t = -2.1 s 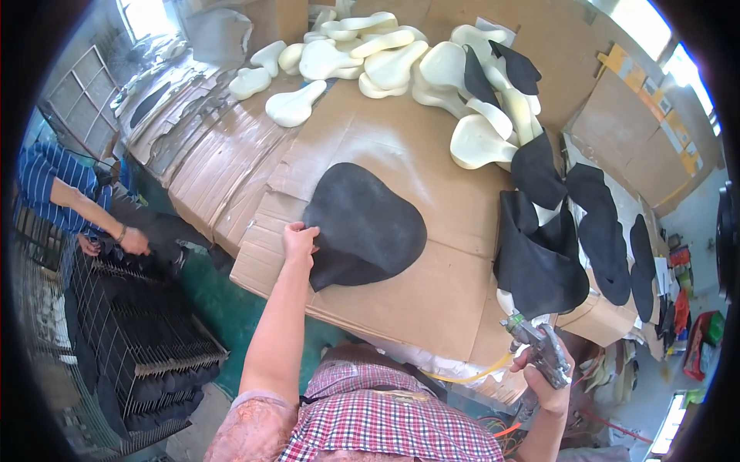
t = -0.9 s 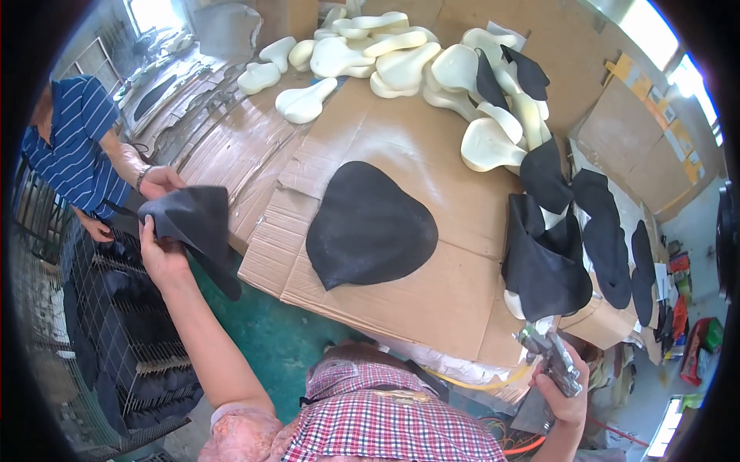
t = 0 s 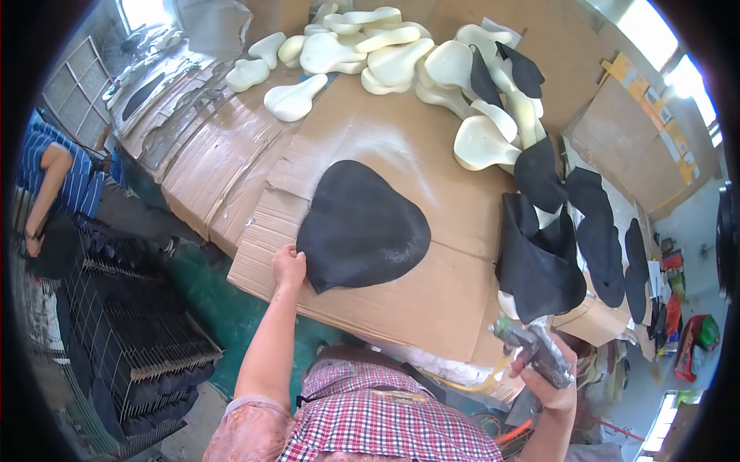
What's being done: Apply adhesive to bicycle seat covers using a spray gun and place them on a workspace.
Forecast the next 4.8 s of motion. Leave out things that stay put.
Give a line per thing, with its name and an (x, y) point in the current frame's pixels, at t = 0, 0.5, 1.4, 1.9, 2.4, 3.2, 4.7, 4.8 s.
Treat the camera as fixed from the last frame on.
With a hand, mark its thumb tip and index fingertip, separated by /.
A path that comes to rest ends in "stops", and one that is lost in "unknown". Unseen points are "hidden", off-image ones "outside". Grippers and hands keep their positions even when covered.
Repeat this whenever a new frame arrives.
metal spray gun: (541, 352) (546, 352) (545, 352) (529, 371) (529, 380) (535, 355) (535, 375) (542, 369)
black seat cover: (362, 228) (363, 227) (374, 219) (227, 186) (174, 236) (254, 248) (61, 254) (61, 254)
left hand: (301, 254)/(294, 246) (303, 252)/(300, 249) (344, 225)/(336, 204) (163, 188)/(155, 175) (132, 228)/(123, 218) (235, 229)/(228, 219) (333, 248)/(323, 234) (348, 232)/(339, 215)
right hand: (524, 377)/(531, 330) (532, 374)/(532, 337) (532, 376)/(537, 332) (516, 399)/(516, 354) (517, 405)/(517, 363) (521, 381)/(523, 334) (522, 397)/(529, 355) (524, 396)/(534, 350)

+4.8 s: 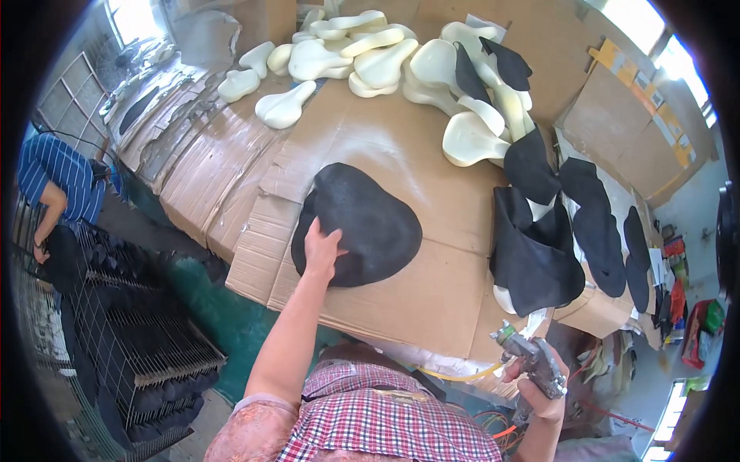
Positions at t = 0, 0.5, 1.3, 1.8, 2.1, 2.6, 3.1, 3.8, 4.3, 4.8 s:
metal spray gun: (535, 360) (518, 373) (539, 343) (520, 364) (515, 367) (541, 350) (528, 359) (493, 292) (466, 283) (466, 283)
black seat cover: (364, 221) (281, 186) (175, 234) (167, 220) (110, 192) (110, 192) hidden hidden hidden hidden
black seat cover: hidden (349, 229) (349, 229) (349, 229) (349, 229) (359, 227) (374, 204) (178, 232) (185, 273) (226, 296)
black seat cover: hidden hidden hidden hidden hidden hidden (361, 255) (361, 255) (345, 234) (259, 112)
left hand: (339, 232)/(331, 216) (205, 167)/(202, 154) (129, 221)/(129, 210) (132, 232)/(131, 224) (252, 230)/(249, 222) (304, 256)/(301, 249) (342, 190)/(333, 171) (137, 225)/(140, 220) (120, 253)/(127, 247) (311, 275)/(332, 278)
right hand: (518, 389)/(526, 342) (505, 400)/(508, 354) (518, 361)/(527, 324) (509, 385)/(510, 344) (503, 391)/(503, 348) (519, 378)/(532, 331) (515, 382)/(521, 338) (480, 306)/(492, 280) (403, 241)/(405, 240) (415, 169)/(418, 161)

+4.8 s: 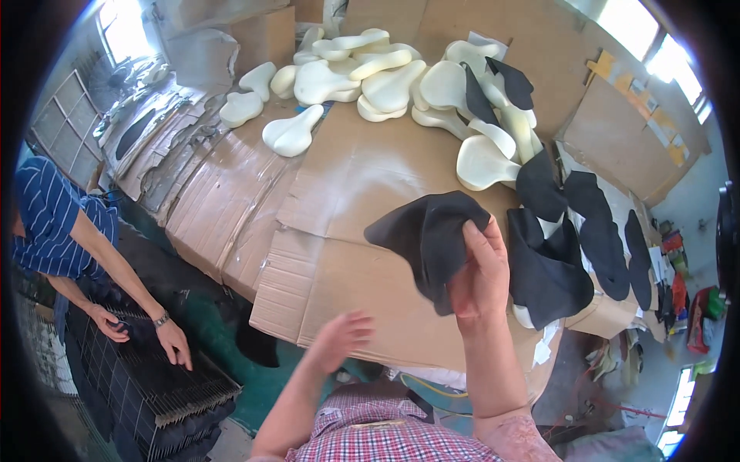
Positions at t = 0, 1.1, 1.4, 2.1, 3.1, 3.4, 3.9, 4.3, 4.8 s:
metal spray gun: (486, 305) (486, 305) (486, 305) hidden (495, 317) (529, 347) (559, 392) (560, 373) (562, 371)
black seat cover: (432, 240) (382, 251) (379, 254) (368, 264) (385, 263) stops
left hand: (345, 315)/(364, 314) (333, 293)/(319, 280) (329, 292)/(310, 280) (324, 319)/(315, 307) (381, 242)/(368, 221) (359, 214)/(338, 199) (241, 302)/(222, 297) (285, 302)/(278, 293) (322, 282)/(320, 278)
right hand: (469, 222)/(470, 214) (430, 291)/(428, 284) (425, 295)/(424, 290) (433, 247)/(438, 243) (486, 337)/(498, 306) (522, 363)/(519, 339) (546, 408)/(552, 372) (545, 392)/(553, 358) (549, 392)/(550, 359)

